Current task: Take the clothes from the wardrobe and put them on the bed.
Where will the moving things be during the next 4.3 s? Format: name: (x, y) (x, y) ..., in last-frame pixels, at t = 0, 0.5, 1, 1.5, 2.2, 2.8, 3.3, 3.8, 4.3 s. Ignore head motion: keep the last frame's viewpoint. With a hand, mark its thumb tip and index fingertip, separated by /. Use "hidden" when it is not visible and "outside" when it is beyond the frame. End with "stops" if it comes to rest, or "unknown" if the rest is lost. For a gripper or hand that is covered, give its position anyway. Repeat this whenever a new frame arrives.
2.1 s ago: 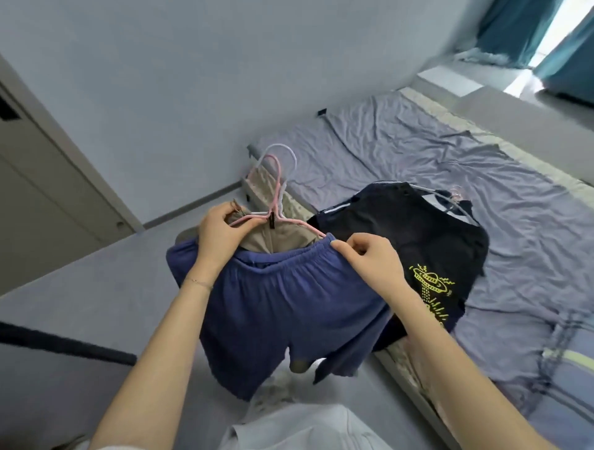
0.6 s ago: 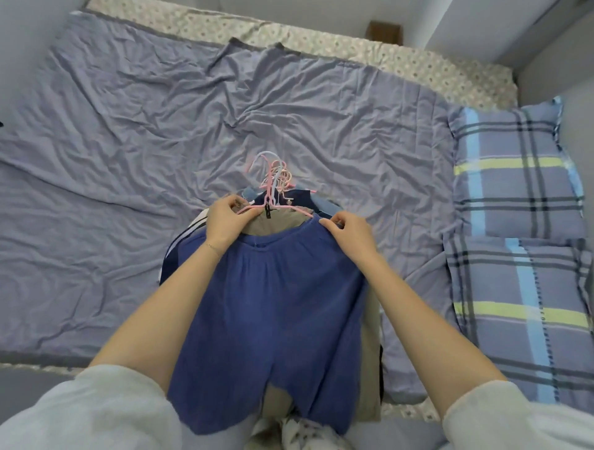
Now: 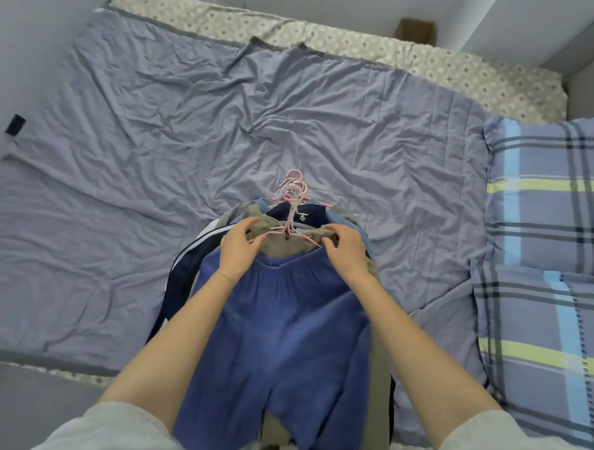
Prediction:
blue shorts and khaki garment on hangers: (283, 329) (267, 358) (267, 358) (267, 358) hidden hidden hidden hidden hidden
left hand: (266, 236)/(260, 221) (106, 336)/(92, 312) outside unknown
right hand: (326, 239)/(325, 228) (168, 297)/(160, 268) outside unknown

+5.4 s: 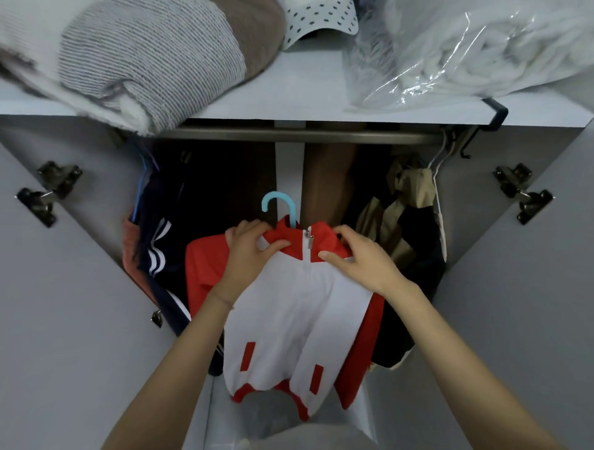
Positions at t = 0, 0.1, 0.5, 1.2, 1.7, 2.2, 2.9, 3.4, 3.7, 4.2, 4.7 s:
red and white jacket: (288, 311) (287, 310) (283, 302) (295, 295) (320, 288) (370, 342) outside outside hidden hidden hidden
navy pants with white stripes: (172, 241) (172, 241) (183, 273) (210, 259) (267, 276) (334, 310) outside outside outside hidden hidden
left hand: (286, 240)/(275, 235) (287, 243)/(275, 240) (204, 223)/(192, 212) (186, 200)/(186, 201) (261, 223)/(269, 217) (356, 299)/(361, 300) outside unknown
right hand: (319, 252)/(329, 241) (307, 255)/(317, 256) (294, 259)/(294, 268) (306, 239)/(310, 257) (324, 237)/(326, 258) (389, 285)/(378, 288) outside unknown

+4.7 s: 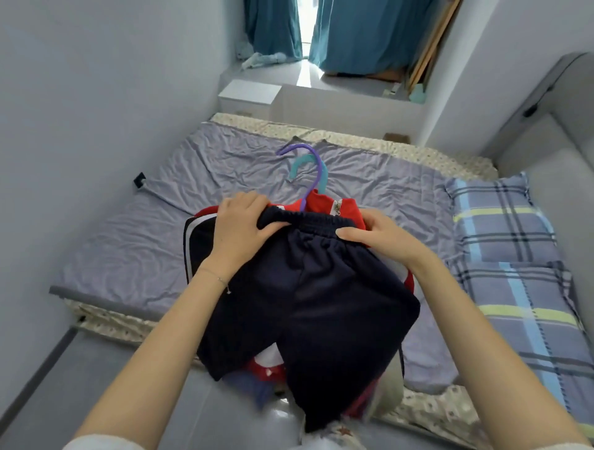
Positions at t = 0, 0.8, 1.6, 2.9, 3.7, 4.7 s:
red and white jacket: (334, 209) (296, 329) (291, 338) stops
navy pants with white stripes: (306, 302) (317, 316) (208, 349) stops
left hand: (284, 219)/(263, 216) (318, 208)/(310, 207) (270, 206)/(263, 195) unknown
right hand: (336, 231)/(348, 239) (342, 208)/(343, 210) (302, 201)/(304, 190) unknown

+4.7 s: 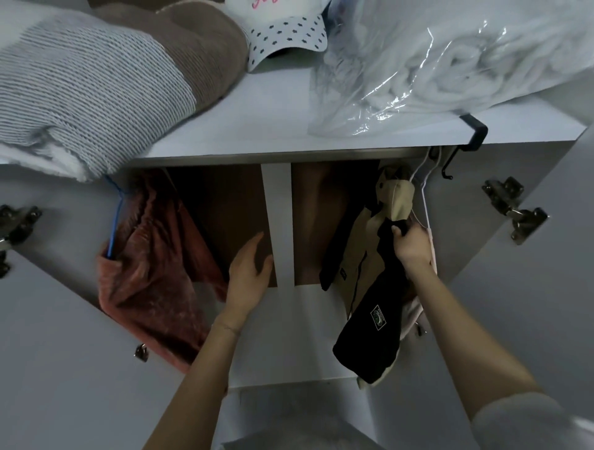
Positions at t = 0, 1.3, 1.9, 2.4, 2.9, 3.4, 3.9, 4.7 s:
khaki and black jacket: (371, 274) (317, 281) (297, 286) (313, 288) (359, 352) outside outside hidden
rust velvet pants: (158, 278) (170, 294) (211, 288) (259, 283) (315, 326) (372, 435) outside hidden
left hand: (270, 255)/(260, 232) (148, 225)/(121, 205) (180, 210)/(187, 204) (239, 216)/(243, 210) (328, 265)/(326, 259) (429, 416)/(424, 407) outside unknown
right hand: (397, 227)/(404, 229) (315, 232)/(317, 247) (289, 231)/(295, 250) (295, 233)/(300, 251) (340, 275)/(344, 294) (392, 447)/outside outside unknown

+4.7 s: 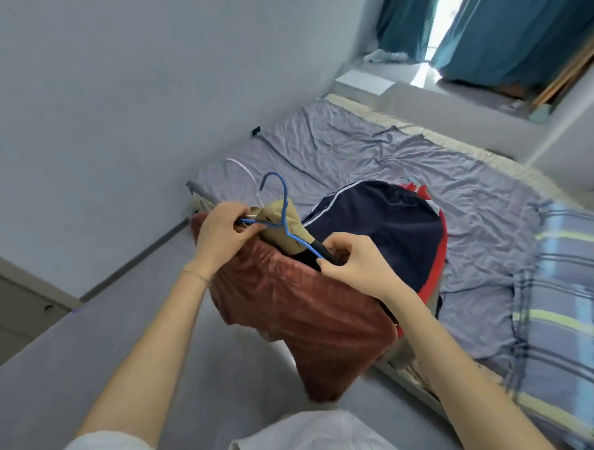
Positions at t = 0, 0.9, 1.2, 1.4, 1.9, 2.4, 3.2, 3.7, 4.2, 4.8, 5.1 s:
khaki and black jacket: (292, 237) (362, 264) (352, 270) (343, 284) (334, 287) stops
rust velvet pants: (297, 302) (379, 248) (375, 261) (368, 274) (388, 231) stops
left hand: (263, 223)/(248, 224) (427, 132)/(399, 139) (422, 147)/(404, 150) (413, 166)/(401, 166) (399, 167)/(399, 159) (353, 167)/(345, 156) outside unknown
right hand: (321, 265)/(326, 264) (464, 152)/(464, 150) (453, 162)/(452, 164) (442, 178)/(441, 181) (432, 175)/(434, 169) (384, 162)/(380, 151) outside unknown

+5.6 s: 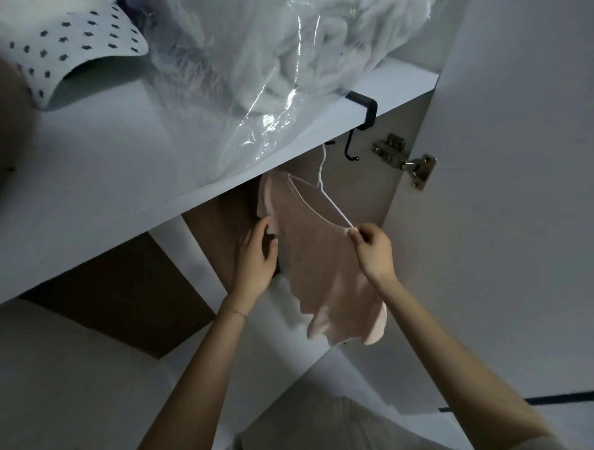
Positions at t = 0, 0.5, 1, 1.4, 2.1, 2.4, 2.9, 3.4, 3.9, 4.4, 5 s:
pale pink T-shirt: (325, 264) (368, 326) outside outside hidden hidden outside outside outside outside outside
left hand: (276, 239)/(270, 215) (339, 254)/(342, 248) (564, 446)/(548, 441) outside unknown
right hand: (353, 232)/(356, 245) (448, 308)/(440, 307) outside unknown

